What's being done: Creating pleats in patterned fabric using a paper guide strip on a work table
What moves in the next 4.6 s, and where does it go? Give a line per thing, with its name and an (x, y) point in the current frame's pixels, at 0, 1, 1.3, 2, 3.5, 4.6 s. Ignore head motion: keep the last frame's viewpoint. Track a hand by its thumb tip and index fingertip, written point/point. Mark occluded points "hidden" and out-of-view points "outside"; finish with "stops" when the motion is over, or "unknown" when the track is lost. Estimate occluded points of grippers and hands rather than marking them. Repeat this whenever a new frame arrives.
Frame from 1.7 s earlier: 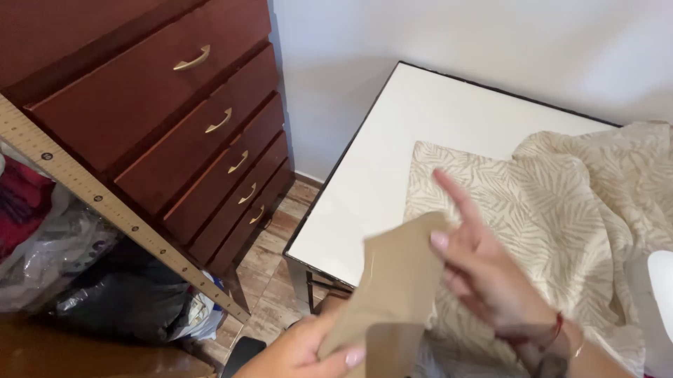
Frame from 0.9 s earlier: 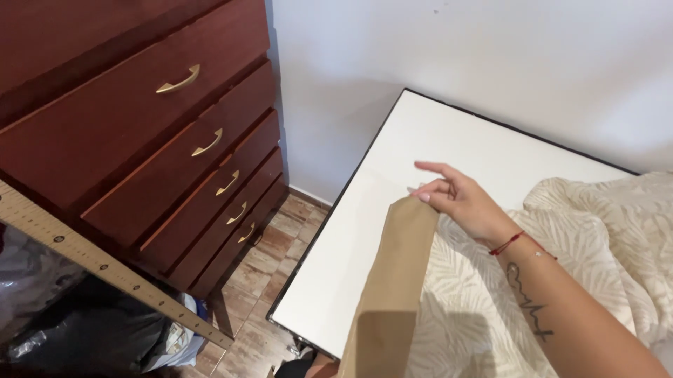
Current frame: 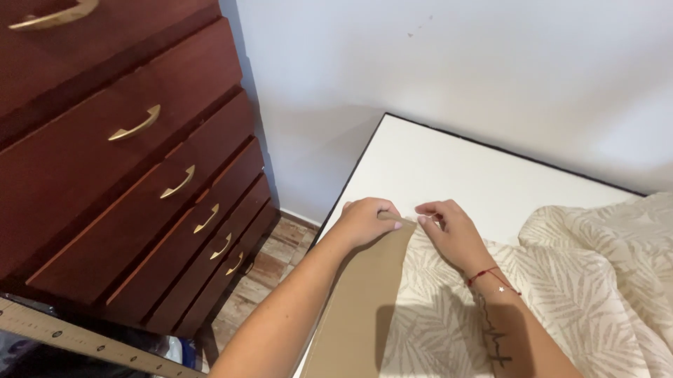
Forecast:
left hand: (399, 224)/(401, 219) (396, 220)/(397, 211) (398, 218)/(404, 208) (407, 214)/(411, 208) (409, 222)/(412, 214) (410, 226)/(414, 223)

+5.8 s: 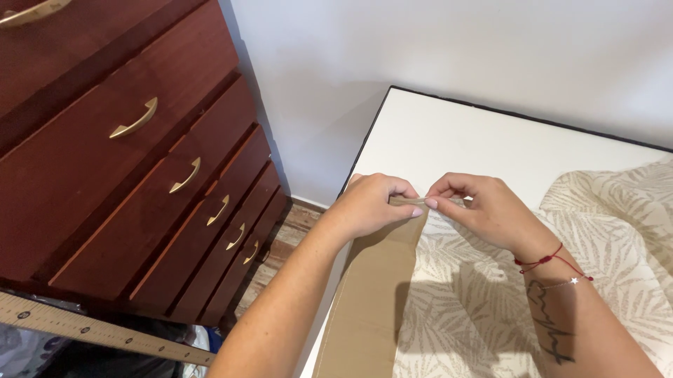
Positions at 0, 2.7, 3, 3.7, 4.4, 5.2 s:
tan guide strip: (366, 310) (357, 357) (354, 357) (360, 343) stops
cream leaf-patterned fabric: (594, 257) (593, 316) (586, 304) (577, 291) (588, 296) (590, 297)
left hand: (415, 213)/(419, 207) (416, 224)/(418, 221) (419, 224)/(410, 229) (417, 228)/(418, 226) (416, 231)/(417, 232) (413, 230)/(411, 238)

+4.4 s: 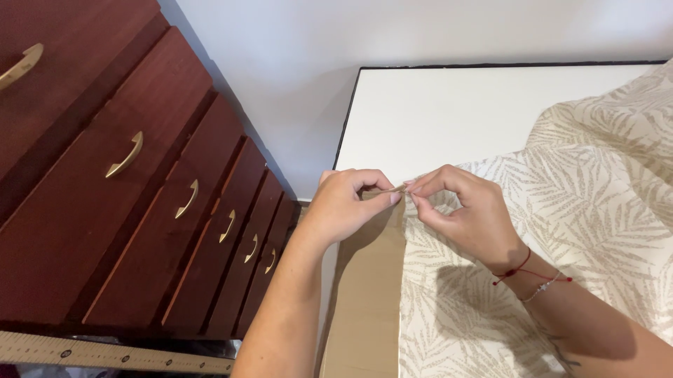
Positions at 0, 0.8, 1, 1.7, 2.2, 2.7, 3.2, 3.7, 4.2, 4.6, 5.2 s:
tan guide strip: (366, 313) (368, 314) (368, 314) (370, 313) (371, 315) (371, 317) (370, 319) (372, 319) (368, 282) (383, 268) (355, 306)
cream leaf-patterned fabric: (568, 220) (571, 222) (571, 222) (573, 225) (575, 225) (576, 229) (574, 227) (577, 225) (559, 221) (580, 185) (607, 202)
left hand: (395, 199)/(398, 199) (393, 199)/(393, 207) (395, 203)/(395, 205) (400, 204)/(410, 201) (401, 204)/(410, 201) (404, 206)/(414, 202) (401, 203)/(413, 198) (412, 210)/(421, 189) (399, 147)/(394, 155) (407, 142)/(399, 126) outside
right hand: (413, 199)/(416, 198) (412, 198)/(415, 200) (415, 193)/(416, 191) (422, 190)/(421, 188) (419, 191)/(419, 186) (417, 195)/(416, 190) (427, 207)/(413, 191) (429, 191)/(428, 172) (487, 153)/(492, 145) (435, 220)/(425, 182) (445, 321)/(427, 256)

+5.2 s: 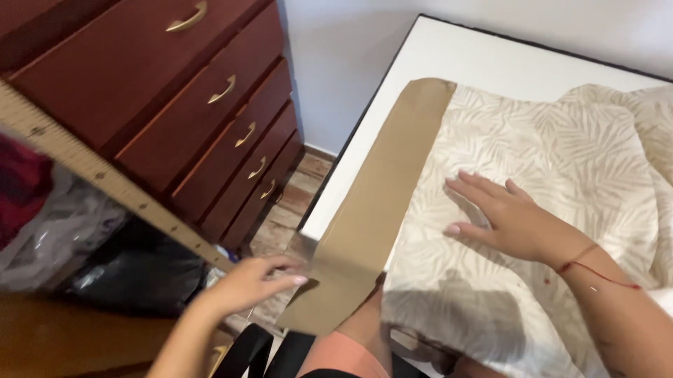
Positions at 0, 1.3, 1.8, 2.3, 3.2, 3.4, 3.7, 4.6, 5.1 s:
tan guide strip: (374, 205) (374, 201) (384, 168) (393, 138) (406, 180) (420, 142) (419, 161) (424, 140) (425, 134)
left hand: (305, 279)/(308, 267) (308, 290)/(332, 241) unknown
right hand: (451, 230)/(447, 181) (501, 183)/(516, 142) (500, 147)/(522, 121) (451, 108)/(462, 85) (443, 116)/(444, 132) (451, 110)/(449, 119) (449, 109)/(450, 120) (460, 92)/(471, 94) (462, 91)/(462, 98)

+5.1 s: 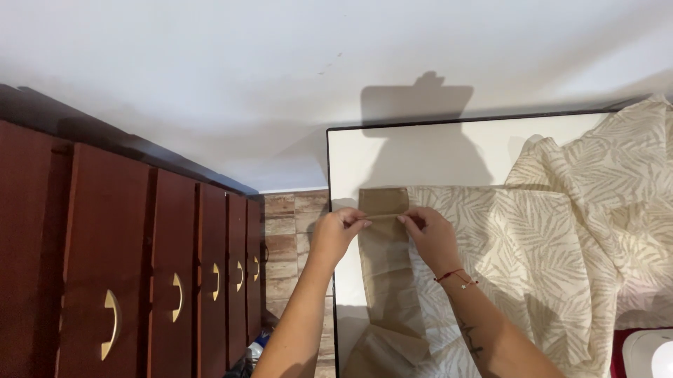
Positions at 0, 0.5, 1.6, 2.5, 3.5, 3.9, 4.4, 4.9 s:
tan guide strip: (390, 294) (392, 292) (391, 295) (392, 304) (377, 306) (374, 307) (372, 298) (371, 294)
left hand: (367, 225)/(365, 216) (370, 213)/(366, 207) (364, 213)/(363, 207) (400, 240)/(395, 211) (397, 232)/(398, 212) (392, 228)/(393, 210) (385, 216)/(385, 207) (381, 212)/(384, 205)
right hand: (401, 218)/(403, 217) (400, 213)/(405, 216) (404, 214)/(408, 217) (399, 215)/(410, 213) (390, 282)/(393, 287) (389, 280)/(395, 294) (412, 228)/(409, 210) (414, 231)/(414, 209)

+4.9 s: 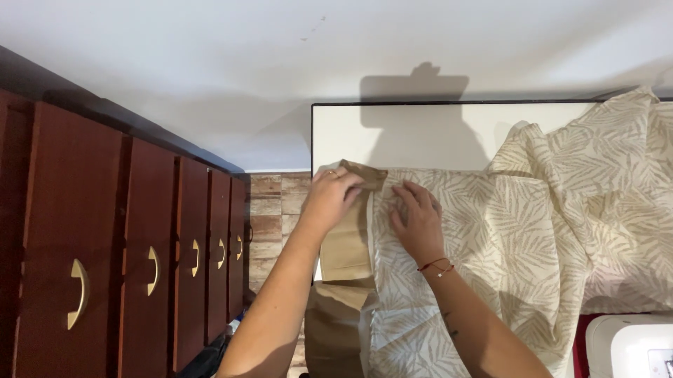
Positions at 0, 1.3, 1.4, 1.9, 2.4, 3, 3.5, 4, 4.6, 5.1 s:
tan guide strip: (345, 271) (349, 273) (348, 272) (346, 271) (335, 275) (341, 300) (348, 310) (355, 292) (357, 283) (361, 276)
cream leaf-patterned fabric: (526, 239) (527, 239) (525, 238) (524, 238) (521, 244) (530, 260) (541, 274) (526, 267) (511, 247) (511, 247)
left hand: (361, 190)/(364, 184) (377, 211)/(374, 203) (375, 211)/(374, 204) (374, 202)/(381, 190) (355, 195)/(378, 184) (363, 196)/(387, 186) (360, 197)/(384, 187) (366, 198)/(385, 186) (371, 208)/(383, 199) (369, 198)/(374, 197)
right hand: (393, 211)/(394, 190) (390, 198)/(382, 185) (389, 195)/(382, 184) (386, 198)/(384, 182) (348, 268)/(363, 251) (348, 367)/(340, 345) (360, 354)/(353, 354) (385, 325)/(383, 314) (375, 223)/(376, 227) (371, 214)/(380, 205)

